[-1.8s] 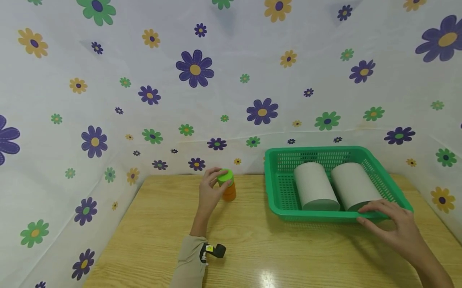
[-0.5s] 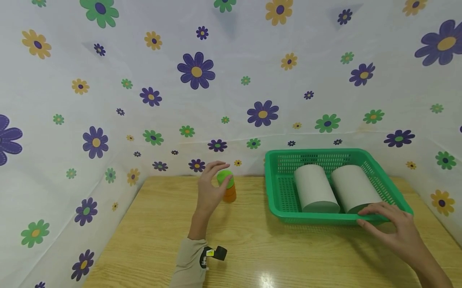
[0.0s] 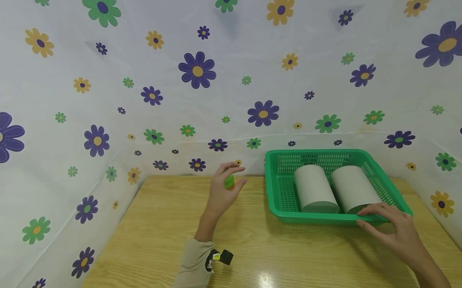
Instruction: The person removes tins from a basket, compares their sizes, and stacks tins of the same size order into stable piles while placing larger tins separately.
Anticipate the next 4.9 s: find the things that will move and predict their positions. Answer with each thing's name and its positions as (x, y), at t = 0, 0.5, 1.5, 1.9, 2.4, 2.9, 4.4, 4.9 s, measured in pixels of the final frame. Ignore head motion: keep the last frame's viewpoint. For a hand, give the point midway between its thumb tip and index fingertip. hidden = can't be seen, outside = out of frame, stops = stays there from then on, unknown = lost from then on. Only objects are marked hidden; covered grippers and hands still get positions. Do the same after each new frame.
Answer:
white cylindrical tin: (315, 190) (315, 190) (315, 190) (315, 190) (317, 189) (317, 189) (310, 173) (305, 168)
left hand: (246, 174) (264, 179) (298, 176) (307, 174) (314, 173) (314, 171) (306, 157) (301, 153)

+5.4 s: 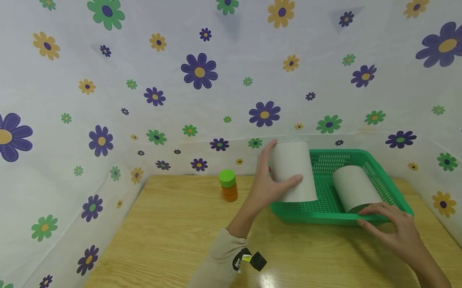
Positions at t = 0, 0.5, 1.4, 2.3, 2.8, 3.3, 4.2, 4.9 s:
white cylindrical tin: (293, 171) (263, 168) (214, 164) (193, 165) (190, 171) (192, 176) (197, 179) (196, 178)
left hand: (287, 156) (256, 156) (207, 157) (186, 159) (188, 165) (192, 169) (199, 174) (198, 176)

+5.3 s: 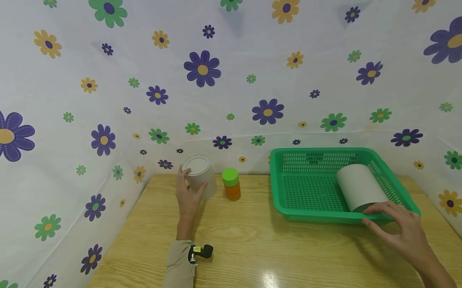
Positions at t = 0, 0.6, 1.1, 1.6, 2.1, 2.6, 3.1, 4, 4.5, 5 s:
left hand: (201, 175) (198, 171) (199, 166) (214, 166) (225, 169) (237, 170) (254, 170) (293, 170) (308, 171) (322, 171)

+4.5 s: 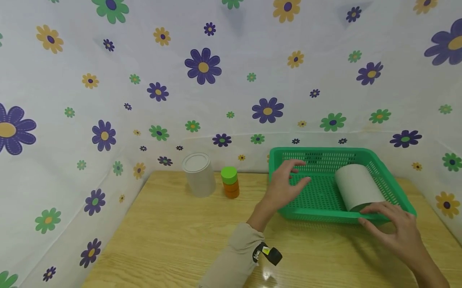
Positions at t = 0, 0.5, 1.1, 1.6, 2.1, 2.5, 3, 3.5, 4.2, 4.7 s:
white cylindrical tin: (359, 188) (359, 188) (359, 188) (360, 188) (361, 188) (362, 189) (362, 189) (361, 189) (353, 185) (351, 180)
left hand: (307, 170) (320, 170) (336, 171) (345, 171) (347, 170) (350, 174) (352, 174) (353, 174) (348, 168) (344, 162)

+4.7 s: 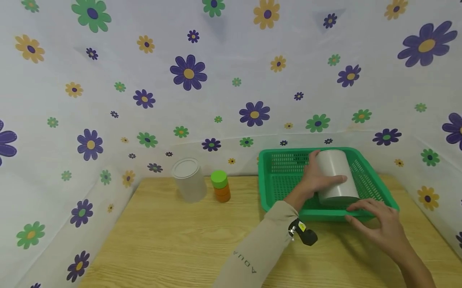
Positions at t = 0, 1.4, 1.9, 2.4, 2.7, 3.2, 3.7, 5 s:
white cylindrical tin: (336, 178) (323, 171) (311, 179) (281, 189) (265, 193) (235, 200) (211, 205) (178, 211)
left hand: (329, 162) (315, 158) (301, 166) (271, 175) (254, 179) (225, 190) (205, 199) (179, 211)

